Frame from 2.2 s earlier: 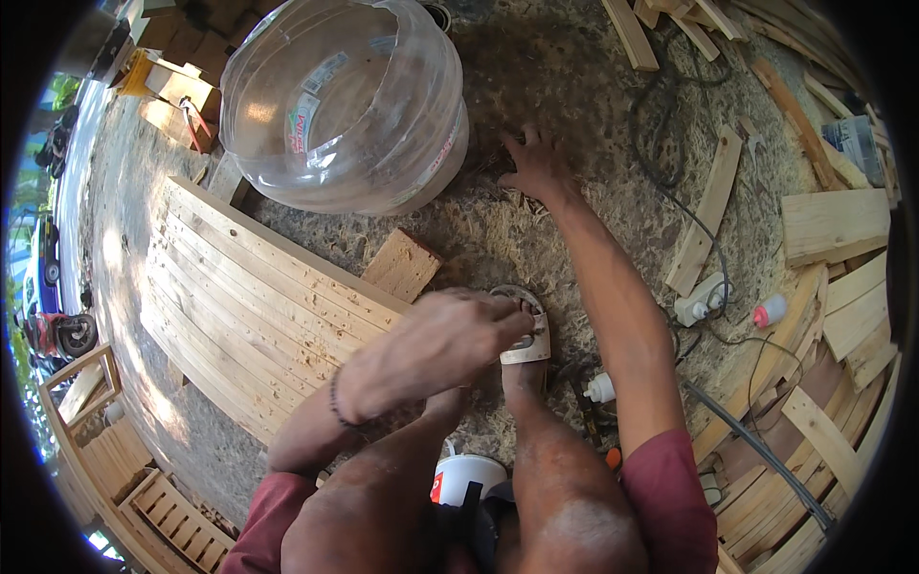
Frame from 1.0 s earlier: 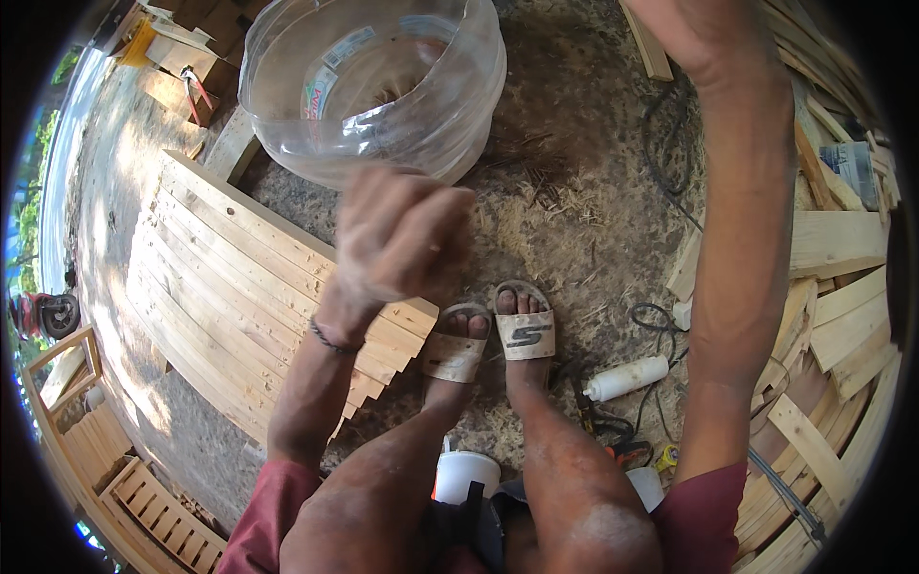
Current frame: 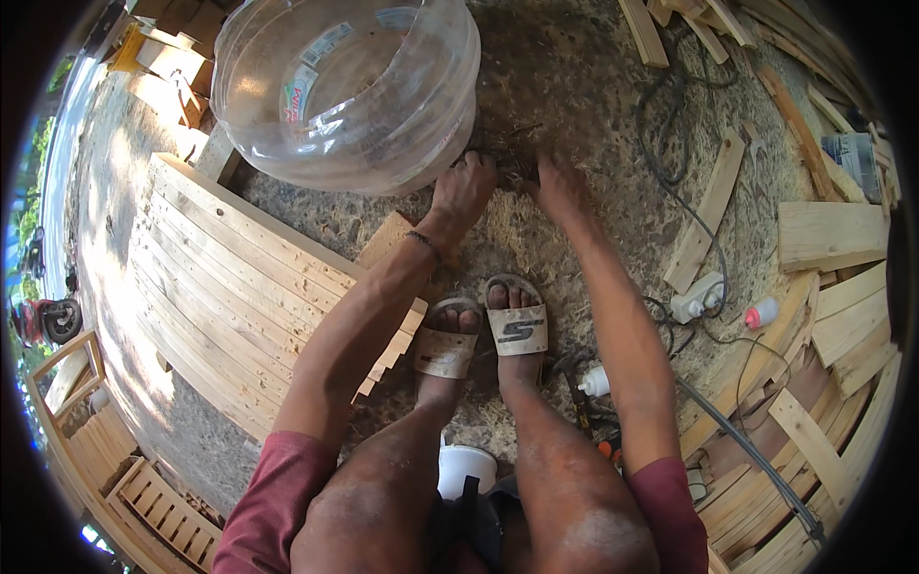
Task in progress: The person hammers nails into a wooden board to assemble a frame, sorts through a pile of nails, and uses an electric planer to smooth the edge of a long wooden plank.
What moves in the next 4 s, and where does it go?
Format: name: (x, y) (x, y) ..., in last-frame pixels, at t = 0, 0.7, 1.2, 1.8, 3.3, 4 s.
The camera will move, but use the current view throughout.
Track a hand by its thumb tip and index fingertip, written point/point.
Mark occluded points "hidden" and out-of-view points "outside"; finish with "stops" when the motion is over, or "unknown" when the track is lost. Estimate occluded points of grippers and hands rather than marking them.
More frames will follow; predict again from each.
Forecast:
bunch of rusty nails: (526, 172) (518, 178) (559, 224) (560, 240) (518, 189) (554, 192)
left hand: (478, 181)/(477, 171) (496, 186)/(502, 174) (497, 192)/(502, 181) (487, 195)/(492, 185) (457, 212)/(474, 187) (505, 237)/(518, 215)
right hand: (526, 187)/(542, 146) (531, 187)/(535, 174) (573, 196)/(558, 207) (581, 217)/(561, 219) (526, 194)/(524, 185) (550, 175)/(543, 173)

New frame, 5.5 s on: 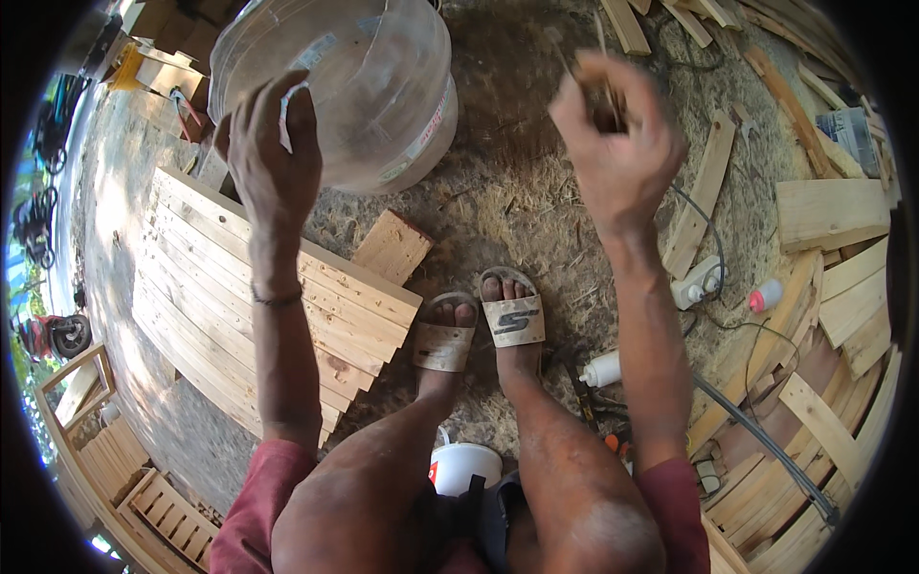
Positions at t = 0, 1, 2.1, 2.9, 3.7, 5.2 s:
bunch of rusty nails: (607, 103) hidden hidden hidden (514, 104) (586, 57)
left hand: (299, 95)/(295, 78) (286, 129)/(298, 114) (290, 139)/(304, 117) (303, 130)/(314, 110) (301, 123)/(313, 108) (288, 128)/(302, 109)
right hand: (552, 93)/(563, 72) (530, 127)/(526, 124) (478, 137)/(479, 131) (487, 160)/(491, 155) (489, 102)/(494, 99) (538, 57)/(544, 52)

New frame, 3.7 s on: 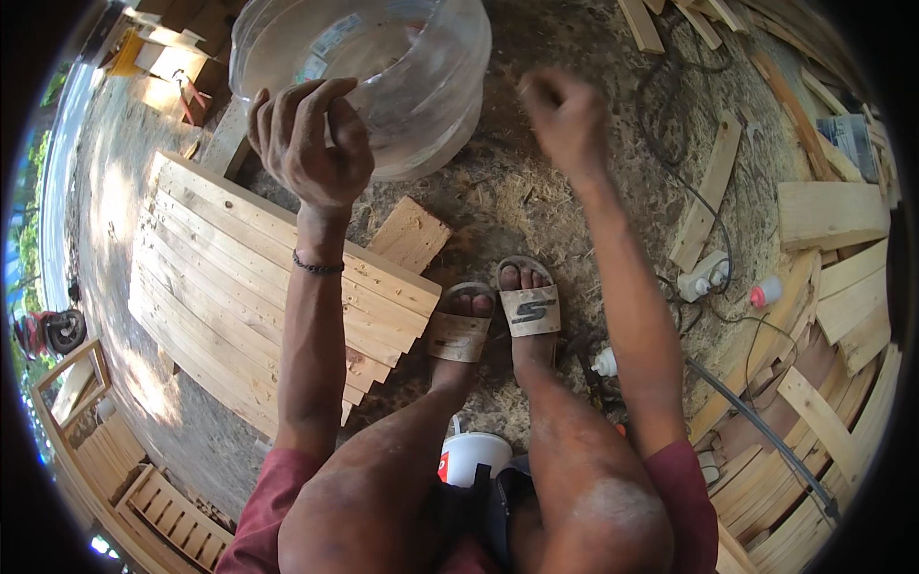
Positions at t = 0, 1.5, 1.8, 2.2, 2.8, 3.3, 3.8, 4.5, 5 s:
bunch of rusty nails: (547, 95) (631, 57) hidden hidden hidden hidden hidden hidden hidden
left hand: (338, 97)/(351, 82) (323, 102)/(338, 83) (328, 105)/(340, 88) (315, 119)/(306, 95) (360, 214)/(359, 200) (384, 420)/(380, 410) (379, 446)/(379, 434) (366, 458)/(356, 466) (325, 439)/(338, 435)
right hand: (523, 91)/(527, 88) (588, 53)/(590, 48) (593, 193)/(594, 190) (594, 195)/(599, 193) (588, 65)/(592, 56) (657, 93)/(642, 74) (624, 517)/(619, 482) (613, 480)/(628, 424) (592, 489)/(618, 433)

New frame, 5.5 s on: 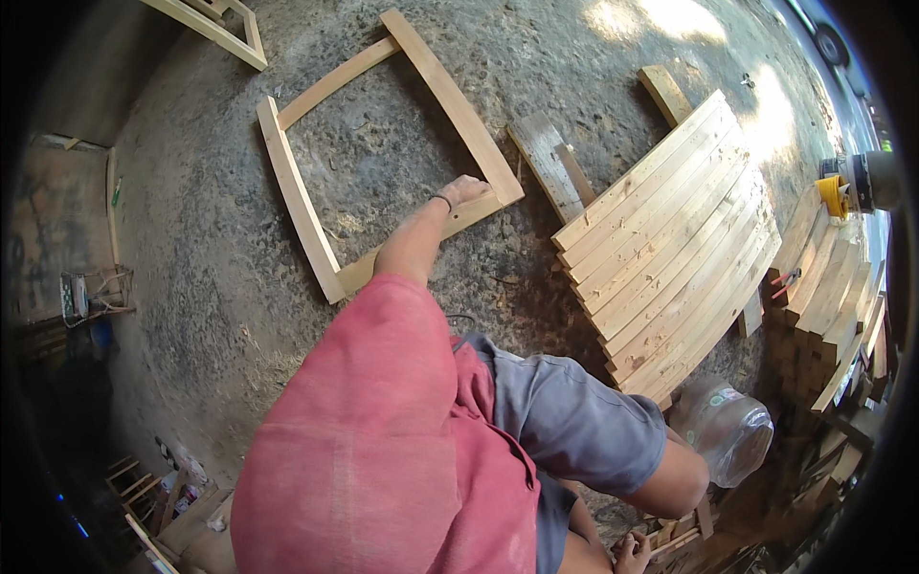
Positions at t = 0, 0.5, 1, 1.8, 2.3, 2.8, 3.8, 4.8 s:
rectangular wooden frame: (385, 155) (388, 158) (389, 161) (386, 165) (382, 181) (393, 151) (387, 90) (233, 22)
left hand: (490, 184)/(482, 189) (495, 181)/(478, 192) (499, 205)/(478, 191) (495, 211)/(482, 183) (372, 272)/(363, 244) (434, 248)/(421, 209) (338, 147)/(339, 119) outside
right hand: (635, 532)/(634, 529) (631, 537)/(629, 536) (632, 536)/(630, 533) (648, 523)/(647, 518) (631, 536)/(627, 536) (628, 523)/(642, 512) (647, 504)/(650, 493) (785, 66)/(764, 58)

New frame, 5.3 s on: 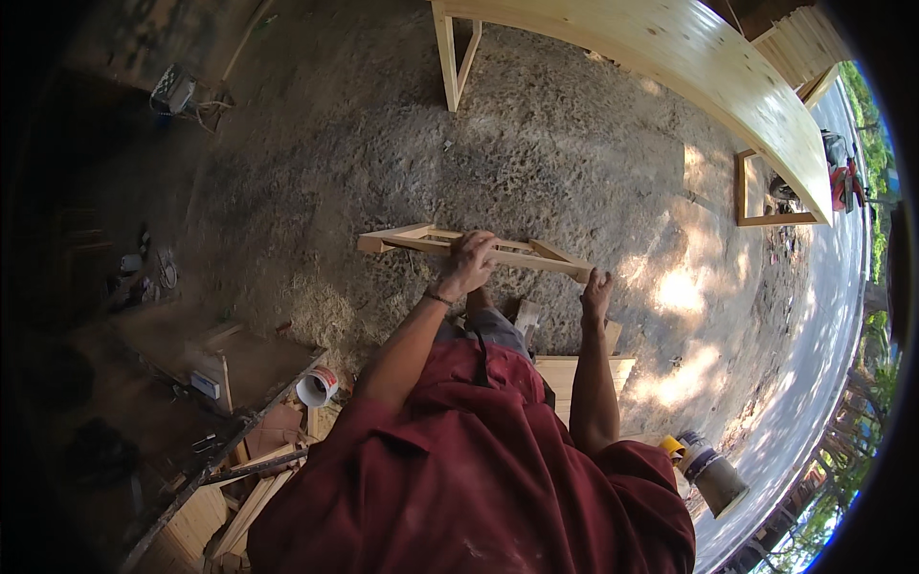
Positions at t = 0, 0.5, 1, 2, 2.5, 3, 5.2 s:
rectangular wooden frame: (477, 251) (483, 232) (478, 224) (478, 245) (517, 235) (685, 303) (654, 512)
left hand: (484, 261)/(488, 240) (379, 231)/(364, 227) (387, 227)/(370, 219) (362, 220)/(358, 227) (421, 177)/(400, 164) (678, 192)/(670, 167) (654, 513)/(657, 506)
right hand: (594, 272)/(599, 277) (592, 266)/(587, 269) (593, 257)/(591, 262) (573, 252)/(581, 263) (616, 269)/(606, 273) (687, 380)/(679, 380) (710, 397)/(709, 387)

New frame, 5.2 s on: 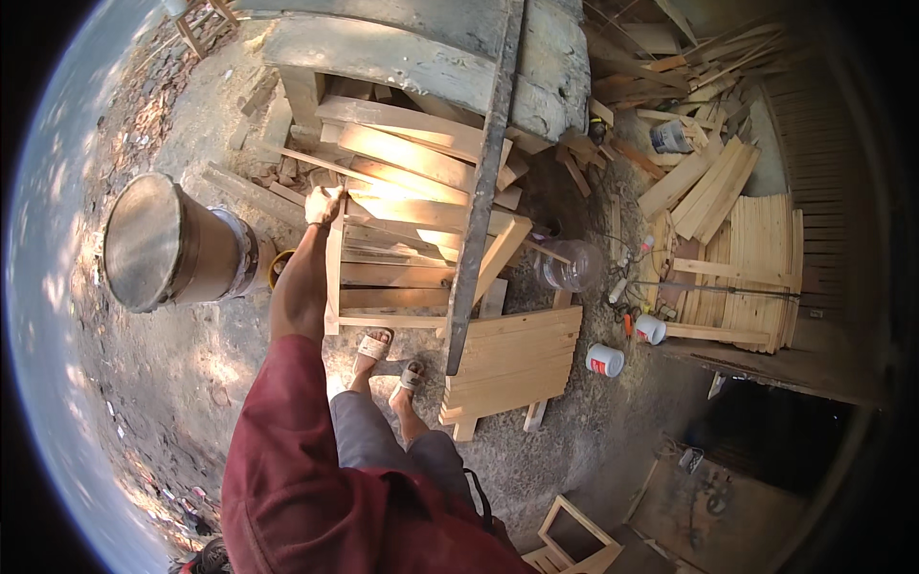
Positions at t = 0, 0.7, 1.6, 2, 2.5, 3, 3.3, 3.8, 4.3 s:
rectangular wooden frame: (416, 265) (478, 318) stops
left hand: (346, 189)/(329, 194) (362, 360)/(351, 347) (445, 468)/(441, 459) (463, 507)/(464, 490) (521, 473)/(516, 471) (546, 451)/(543, 451) (538, 478)/(533, 477) (596, 431)/(590, 431) (674, 370)/(666, 365)

